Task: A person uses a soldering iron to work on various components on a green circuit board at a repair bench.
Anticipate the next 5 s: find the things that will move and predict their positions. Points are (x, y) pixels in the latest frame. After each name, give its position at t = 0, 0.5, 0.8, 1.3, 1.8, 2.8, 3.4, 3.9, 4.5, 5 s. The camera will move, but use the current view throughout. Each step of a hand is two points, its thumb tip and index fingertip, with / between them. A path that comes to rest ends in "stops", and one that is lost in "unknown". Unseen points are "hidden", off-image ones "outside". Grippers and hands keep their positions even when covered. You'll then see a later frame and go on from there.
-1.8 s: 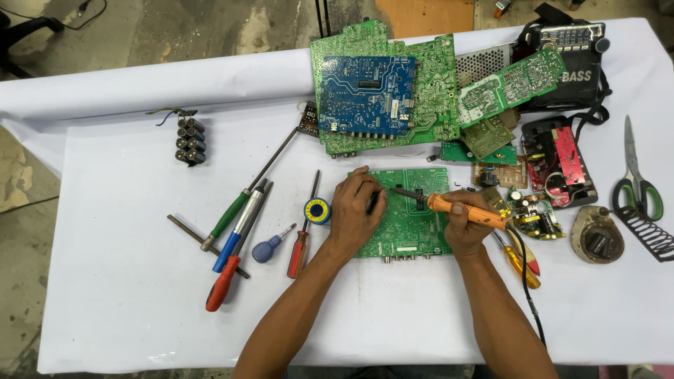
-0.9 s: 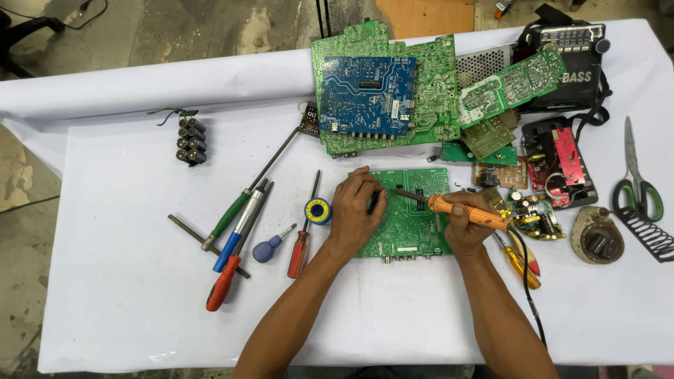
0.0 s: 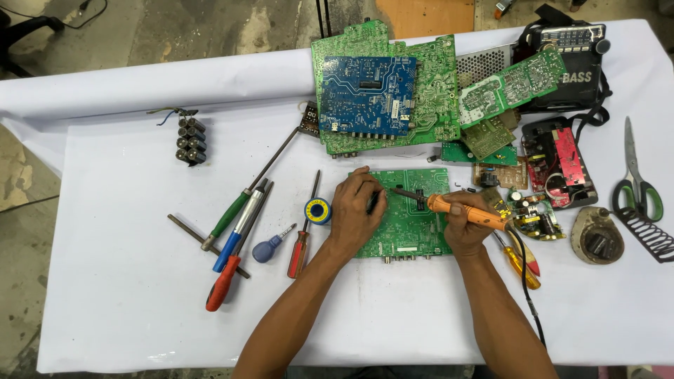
orange soldering iron: (455, 208) (455, 208) (455, 209) (455, 210) (456, 209) (456, 206) (429, 187) (414, 193) (417, 195) (447, 188)
left hand: (383, 193)/(380, 192) (382, 193)/(380, 192) (382, 193)/(380, 192) (382, 193)/(380, 192) (382, 192)/(380, 191) (381, 193)/(379, 193) (392, 194)/(392, 192) (393, 197)/(394, 194) (394, 199)/(394, 197) (392, 201)/(391, 199)
right hand: (456, 199)/(446, 194) (456, 199)/(446, 193) (456, 200)/(446, 194) (456, 200)/(447, 193) (457, 199)/(448, 195) (463, 208)/(447, 196) (415, 194)/(416, 184) (405, 197)/(399, 193) (408, 197)/(403, 196) (429, 190)/(433, 185)

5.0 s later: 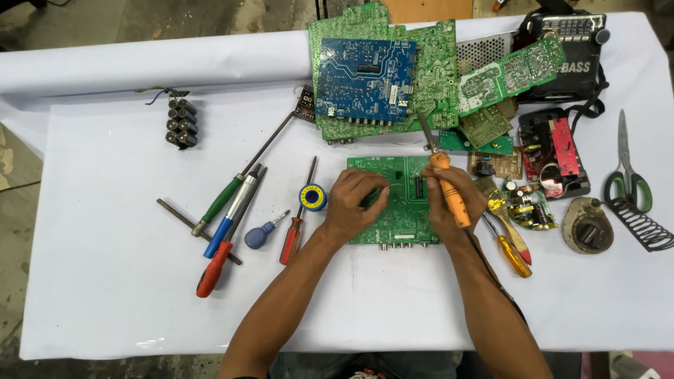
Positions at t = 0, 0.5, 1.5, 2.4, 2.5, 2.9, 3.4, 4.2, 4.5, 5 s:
orange soldering iron: (444, 175) (470, 174) (472, 172) (478, 212) (477, 213) (480, 216) (481, 216) (425, 207) (427, 209) (430, 203)
left hand: (388, 188)/(387, 186) (401, 191)/(400, 193) (405, 199)/(399, 202) (405, 205)/(394, 209) (405, 205)/(394, 209) (405, 204)/(395, 208) (406, 204)/(396, 209) (401, 210)/(395, 209) (405, 212)/(401, 209) (407, 211)/(403, 207)
right hand: (426, 177)/(431, 172) (473, 183)/(470, 162) (475, 179)/(469, 160) (482, 212)/(470, 203) (484, 210)/(470, 203) (485, 210)/(469, 207) (487, 207)/(471, 204) (412, 214)/(411, 211) (412, 221)/(414, 213) (416, 216)/(417, 206)

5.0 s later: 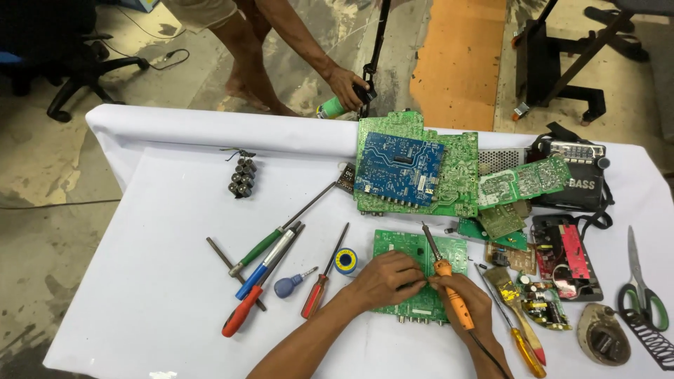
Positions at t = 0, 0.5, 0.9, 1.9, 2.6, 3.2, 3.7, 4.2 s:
orange soldering iron: (448, 278) (447, 279) (444, 281) (491, 288) (502, 305) (497, 309) stops
right hand: (433, 289)/(435, 279) (432, 287)/(435, 279) (428, 289)/(433, 283) (491, 295)/(488, 283) (505, 298)/(495, 295) (497, 302)/(492, 301) stops

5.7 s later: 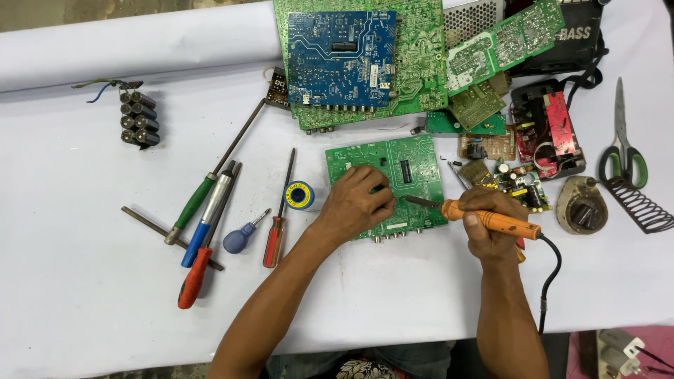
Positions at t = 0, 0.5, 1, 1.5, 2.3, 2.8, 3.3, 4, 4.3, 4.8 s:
orange soldering iron: (471, 215) (469, 216) (469, 215) (469, 214) (470, 215) (468, 214) (468, 215) (469, 215) (476, 213) (484, 210)
left hand: (390, 195)/(383, 202) (391, 195)/(384, 202) (392, 197)/(385, 203) (391, 197)/(384, 202) (391, 196)/(384, 203) (391, 196)/(385, 203) (391, 196)/(384, 203) (391, 196)/(384, 203) (395, 197)/(386, 204) (401, 196)/(397, 200)
right hand: (466, 211)/(464, 209) (464, 212)/(462, 212) (465, 211)/(463, 209) (465, 209)/(462, 208) (467, 211)/(464, 209) (464, 209)/(461, 209) (464, 209)/(461, 209) (465, 209)/(461, 209) (474, 208)/(469, 207) (482, 203)/(478, 203)

